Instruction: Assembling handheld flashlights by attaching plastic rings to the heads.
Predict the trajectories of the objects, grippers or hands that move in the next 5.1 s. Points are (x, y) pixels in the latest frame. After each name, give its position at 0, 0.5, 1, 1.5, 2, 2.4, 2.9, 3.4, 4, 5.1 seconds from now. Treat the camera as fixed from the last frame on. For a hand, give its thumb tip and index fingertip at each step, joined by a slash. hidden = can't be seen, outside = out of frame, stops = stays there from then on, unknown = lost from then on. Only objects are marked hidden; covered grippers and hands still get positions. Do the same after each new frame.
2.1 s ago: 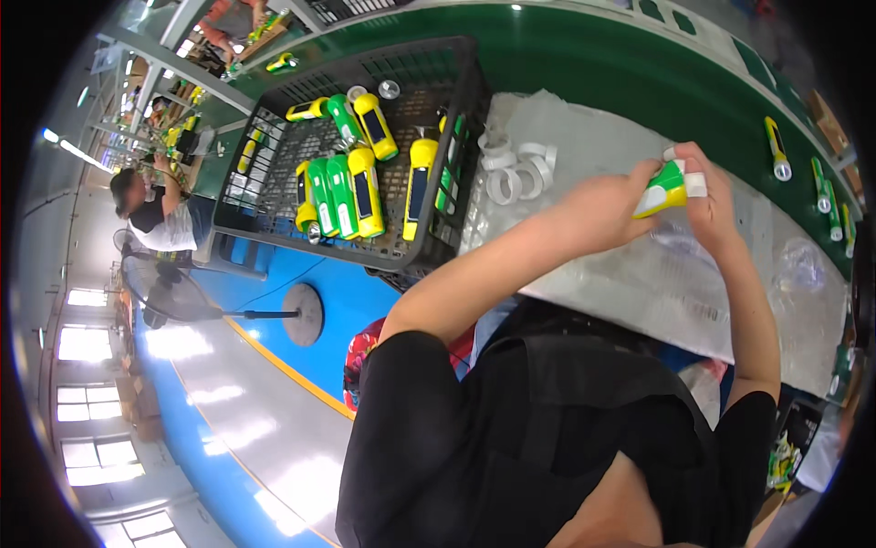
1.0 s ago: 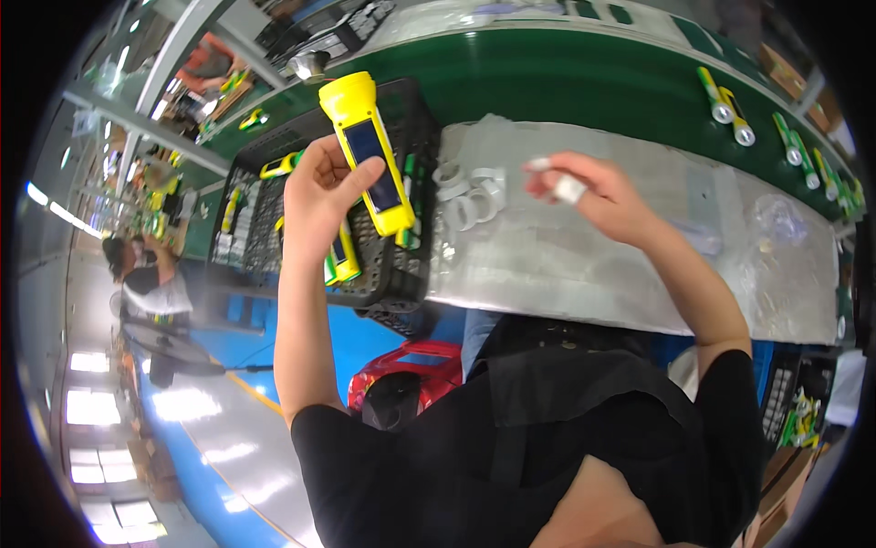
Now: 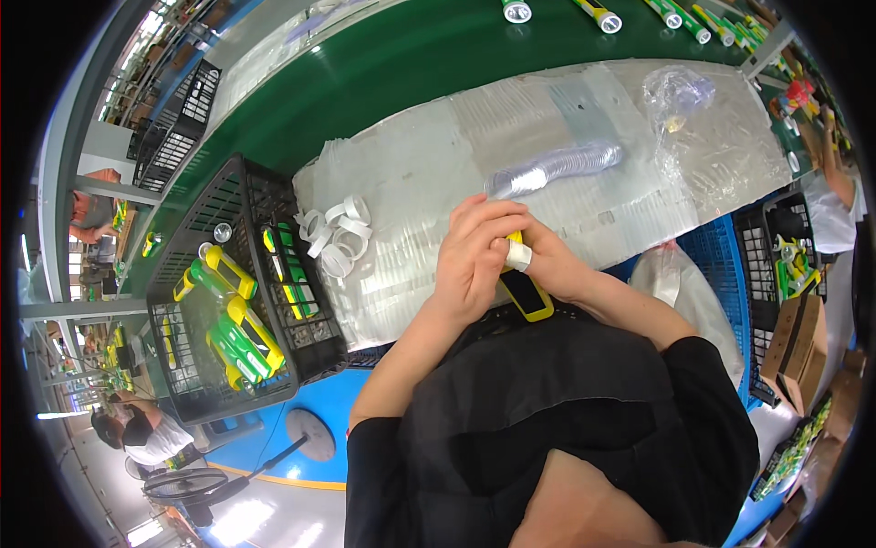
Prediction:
yellow and green flashlight: (523, 281) (554, 257) (508, 278) (459, 222) (460, 205) (455, 205) (466, 204) (483, 202) (491, 197) (484, 208)
white plastic ring: (335, 260) (335, 260) (335, 260) (337, 265) (426, 244) (408, 234) (426, 188) (481, 158) (500, 159) (488, 159)
clear plastic lens: hidden (488, 183) (475, 240) (447, 185) (454, 173) (447, 178) (448, 178) (482, 159) (503, 158) (495, 152)
left hand: (501, 236)/(522, 219) (502, 202)/(485, 162) (475, 252)/(482, 214) (356, 250)/(317, 232) (409, 249)/(409, 233) (430, 254)/(415, 245) (458, 224)/(434, 187) (500, 204)/(485, 163) (517, 194)/(501, 160) (509, 182)/(498, 152)
right hand: (492, 241)/(482, 214) (547, 217)/(526, 202) (476, 254)/(458, 235) (441, 197)/(422, 178) (450, 188)/(432, 157) (438, 198)/(425, 163) (448, 205)/(428, 159) (505, 180)/(480, 139) (538, 165)/(513, 140) (493, 173)/(510, 115)

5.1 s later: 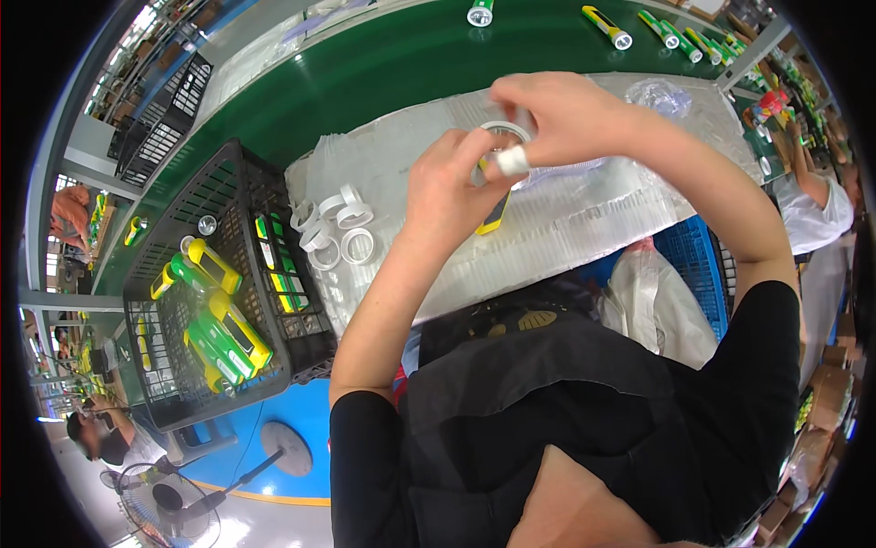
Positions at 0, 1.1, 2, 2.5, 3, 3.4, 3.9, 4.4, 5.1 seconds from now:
yellow and green flashlight: (493, 192) (440, 134) (535, 20) stops
green and yellow flashlight: (281, 263) (281, 263) (204, 230) (494, 234) (514, 265) (535, 251) (533, 253) (504, 282) (466, 204)
white plastic ring: (501, 145) (483, 92) (566, 19) stops
white plastic ring: (357, 245) (357, 245) (357, 245) (357, 245) (357, 245) (357, 245) (357, 245) (357, 245) (371, 230)
clear plastic lens: hidden hidden hidden hidden hidden hidden (506, 201) (486, 191) (454, 177)
left hand: (512, 172)/(506, 143) (435, 181)/(386, 129) (189, 236)/(191, 208) (409, 179)/(417, 168) (507, 212)/(497, 179) (504, 189)/(483, 152) (501, 210)/(505, 176) (473, 242)/(484, 211) (400, 236)/(374, 209)
right hand: (499, 162)/(514, 112) (480, 84)/(465, 80) (412, 137)/(391, 139) (491, 221)/(452, 201) (490, 236)/(470, 219) (536, 205)/(509, 196) (530, 213)/(500, 200) (470, 245)/(451, 223) (452, 192)/(428, 166)

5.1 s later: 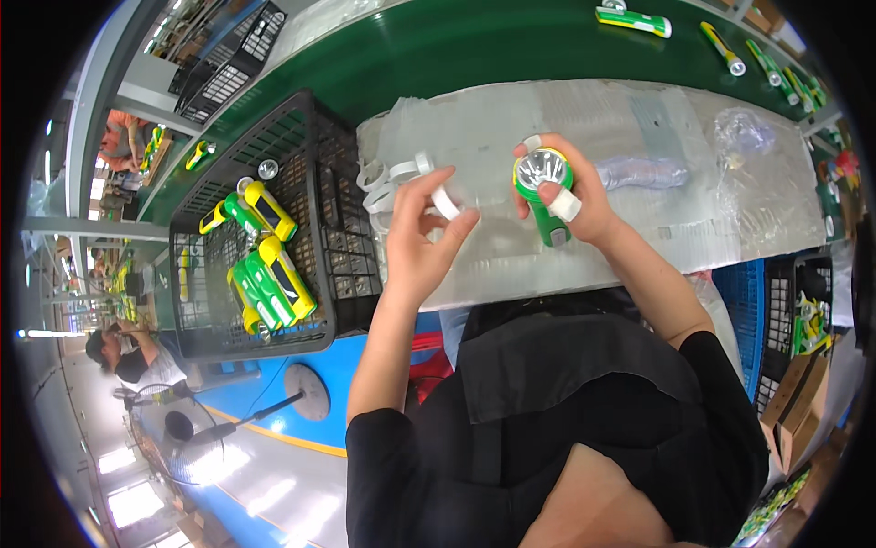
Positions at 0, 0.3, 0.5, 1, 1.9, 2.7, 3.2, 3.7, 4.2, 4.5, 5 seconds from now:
green and yellow flashlight: (546, 197) (544, 197) (554, 202) (573, 208) (572, 208) (573, 207) (571, 207) (544, 180) (546, 7) (619, 17) (619, 17)
yellow and green flashlight: (270, 211) (270, 211) (270, 211) (270, 211) (270, 211) (270, 211) (270, 211) (270, 211) (276, 210) (266, 193) (517, 192)
white plastic ring: (445, 204) (516, 161) (527, 163) (591, 168) (590, 160) (586, 160) (588, 160) (567, 159) (586, 15) (634, 28) (634, 28)
clear plastic lens: (542, 170) (527, 165) (533, 166) (588, 167) (588, 155) (584, 155) (586, 152) hidden hidden hidden hidden
left hand: (473, 215)/(451, 183) (535, 199)/(515, 167) (542, 204)/(529, 163) (588, 205)/(582, 165) (589, 195)/(588, 159) (592, 190)/(587, 155) (592, 190)/(589, 153) (569, 219)/(528, 146) (286, 197)/(258, 192) (272, 182)/(250, 165) (497, 228)/(475, 163)
right hand: (538, 185)/(516, 151) (521, 193)/(513, 148) (531, 186)/(522, 132) (618, 195)/(598, 162) (585, 182)/(592, 140) (579, 183)/(608, 131) (582, 191)/(588, 144) (553, 168)/(533, 133) (584, 5)/(590, 8) (567, 22)/(567, 5) (492, 166)/(472, 140)

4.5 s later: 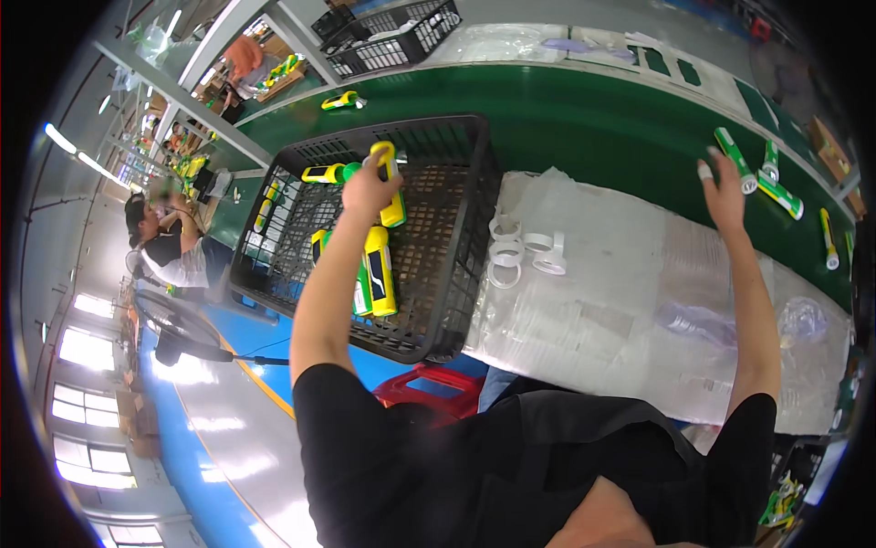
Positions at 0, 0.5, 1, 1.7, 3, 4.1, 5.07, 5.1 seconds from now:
yellow and green flashlight: (389, 184) (639, 321) (657, 400) (674, 395) (642, 386) (675, 325) (682, 344) (683, 344)
white plastic ring: (549, 263) (549, 263) (549, 263) (549, 263) (549, 263) (620, 260) (693, 311) (694, 310)
clear plastic lens: hidden hidden hidden (658, 306) (641, 345) (668, 295) (691, 308) (693, 308)
left hand: (400, 178)/(385, 150) (601, 333)/(614, 278) (662, 336)/(670, 336) (653, 323)/(669, 290) (633, 355)/(657, 335) (613, 285)/(606, 268) (679, 337)/(690, 306) (681, 337)/(691, 306)
right hand: (708, 164)/(713, 148) (626, 287)/(613, 252) (641, 381)/(638, 339) (693, 360)/(676, 334) (637, 358)/(628, 335) (660, 302)/(657, 270) (703, 333)/(702, 302) (705, 333)/(702, 302)

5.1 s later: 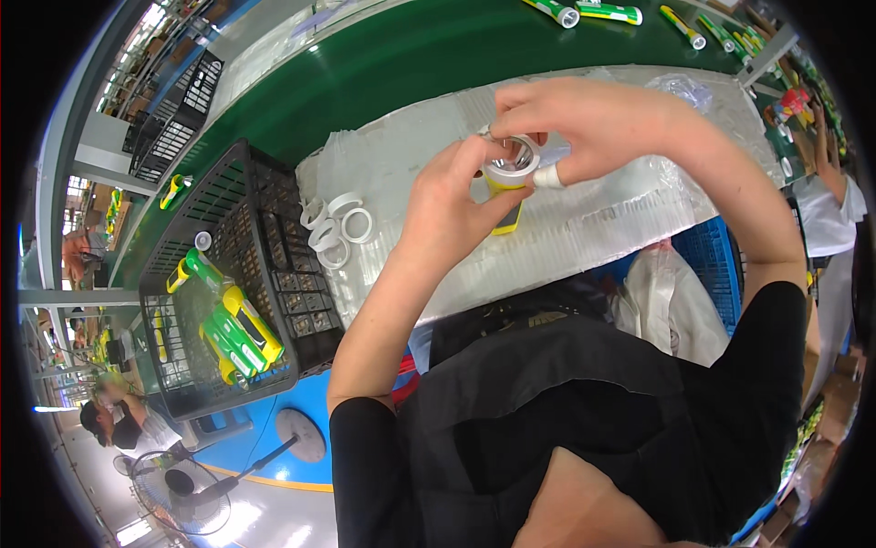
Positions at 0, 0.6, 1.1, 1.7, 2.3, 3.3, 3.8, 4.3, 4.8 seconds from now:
yellow and green flashlight: (508, 196) (510, 196) (505, 192) (413, 208) (503, 12) (568, 10) stops
green and yellow flashlight: (205, 269) (205, 269) (205, 269) (205, 269) (217, 264) (537, 243) (538, 266) (557, 254) (552, 254)
white plastic ring: (512, 156) (517, 148) (519, 140) (480, 145) hidden (585, 20) stops
left hand: (525, 191)/(506, 155) (528, 179)/(512, 149) (525, 181)/(515, 145) (470, 237)/(425, 166) (223, 254)/(202, 266) (454, 186)/(444, 164) (497, 201)/(514, 197) (517, 190)/(498, 154) (511, 209)/(513, 169)
right hand: (547, 169)/(517, 142) (506, 172)/(532, 118) (523, 159)/(535, 120) (450, 147)/(428, 133) (521, 27)/(522, 7) (534, 207)/(502, 196) (520, 234)/(503, 209) (554, 202)/(527, 194) (540, 212)/(513, 197)

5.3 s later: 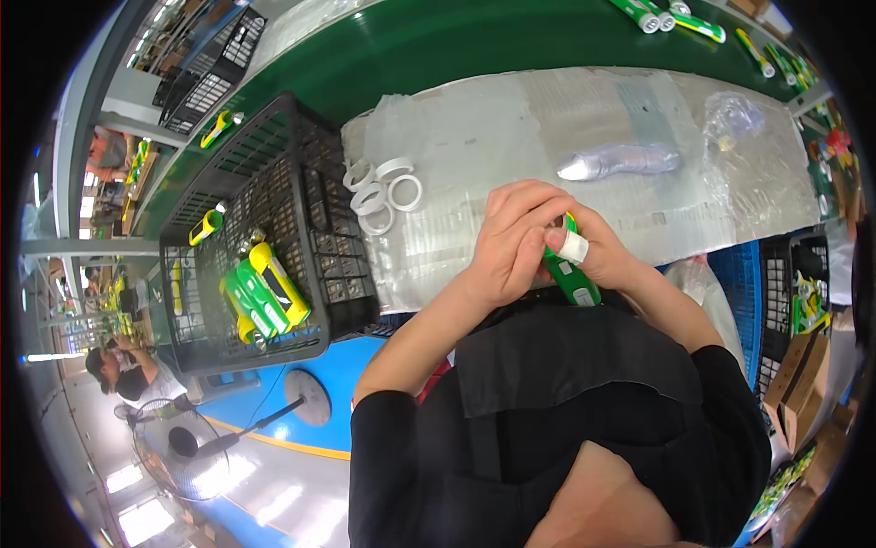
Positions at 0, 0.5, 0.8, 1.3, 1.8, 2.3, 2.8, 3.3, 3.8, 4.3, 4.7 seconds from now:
green and yellow flashlight: (567, 267) (551, 197) (556, 173) (554, 163) (570, 173) (581, 174) (572, 173) (567, 176) (571, 179) (577, 188) (574, 188)
white plastic ring: (394, 170) (402, 159) (459, 153) (502, 129) (543, 136) (580, 134) (580, 137) (576, 124) (579, 130) (593, 138) (587, 135)
white plastic ring: (404, 192) (404, 192) (417, 237) (418, 227) (419, 216) (420, 203) stops
clear plastic lens: (562, 171) (551, 158) (549, 148) (537, 135) (546, 138) (580, 133) (581, 134) (576, 123) (579, 127) (593, 137) (587, 132)
left hand: (543, 229)/(562, 197) (408, 161)/(400, 146) (457, 144)/(451, 124) (523, 169)/(505, 138) (543, 179)/(541, 136) (588, 174)/(575, 136) (586, 170)/(573, 137) (585, 162)/(571, 125) (588, 167)/(575, 132) (591, 173)/(584, 141) (596, 167)/(587, 136)
right hand: (546, 235)/(526, 217) (553, 165)/(523, 145) (541, 159)/(524, 132) (523, 149)/(509, 122) (557, 167)/(544, 97) (606, 160)/(585, 124) (596, 165)/(592, 122) (569, 155)/(581, 112) (577, 165)/(590, 117) (573, 162)/(589, 122) (585, 160)/(593, 120)

